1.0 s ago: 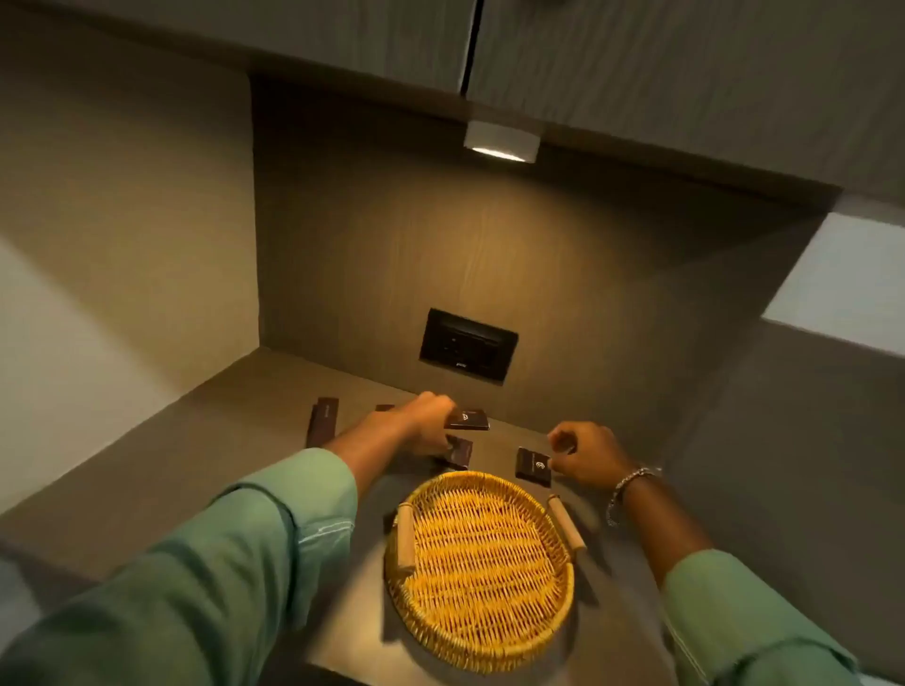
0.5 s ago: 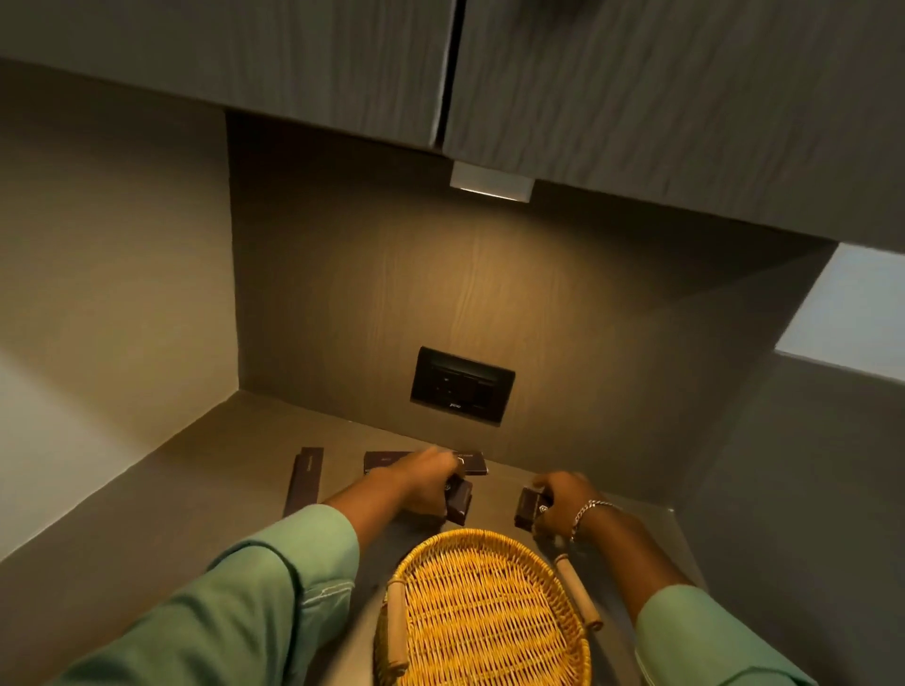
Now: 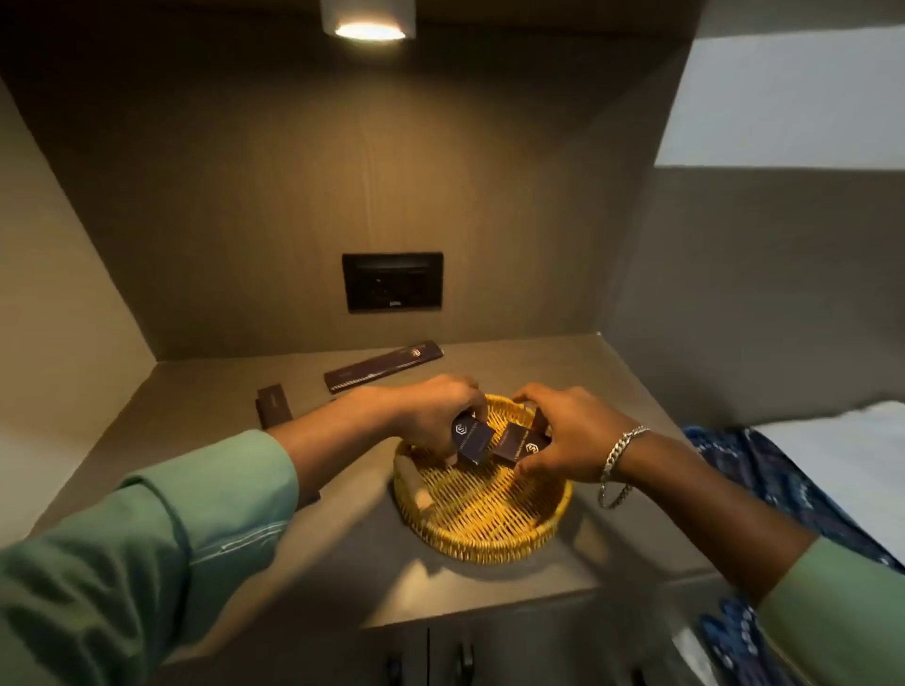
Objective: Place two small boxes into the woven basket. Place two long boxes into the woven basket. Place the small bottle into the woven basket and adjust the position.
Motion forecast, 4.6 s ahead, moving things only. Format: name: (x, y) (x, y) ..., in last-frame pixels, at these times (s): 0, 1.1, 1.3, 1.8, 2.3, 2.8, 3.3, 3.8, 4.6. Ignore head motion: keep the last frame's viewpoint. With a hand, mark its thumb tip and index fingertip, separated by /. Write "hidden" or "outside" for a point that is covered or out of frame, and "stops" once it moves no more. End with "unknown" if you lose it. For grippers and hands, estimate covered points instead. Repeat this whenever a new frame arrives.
small dark brown box: (472, 438) (479, 461) stops
small dark brown box: (519, 446) (523, 498) stops
long dark brown box: (279, 419) (285, 449) (281, 446) (390, 398) (454, 477) (443, 470) (452, 463) stops
long dark brown box: (383, 366) (381, 363) (373, 367) (393, 334) (486, 399) (493, 413) (502, 422) stops
small green bottle with black cap: hidden (338, 414) (338, 414) (338, 414) (338, 414) (339, 404) (340, 395) (457, 409) (458, 431)
left hand: (454, 459)/(482, 418) (294, 412)/(272, 417) (286, 392)/(269, 399) (376, 352)/(344, 334) (436, 417)/(385, 393) (405, 399)/(363, 378) (357, 401)/(360, 379) (460, 423)/(470, 398) (388, 478)/(386, 468)
right hand: (514, 476)/(509, 395) (418, 368)/(412, 357) (412, 374)/(399, 360) (403, 352)/(416, 338) (484, 429)/(495, 400) (495, 442)/(497, 400) (525, 391)/(533, 377) (536, 402)/(540, 398) (533, 408)/(545, 413)

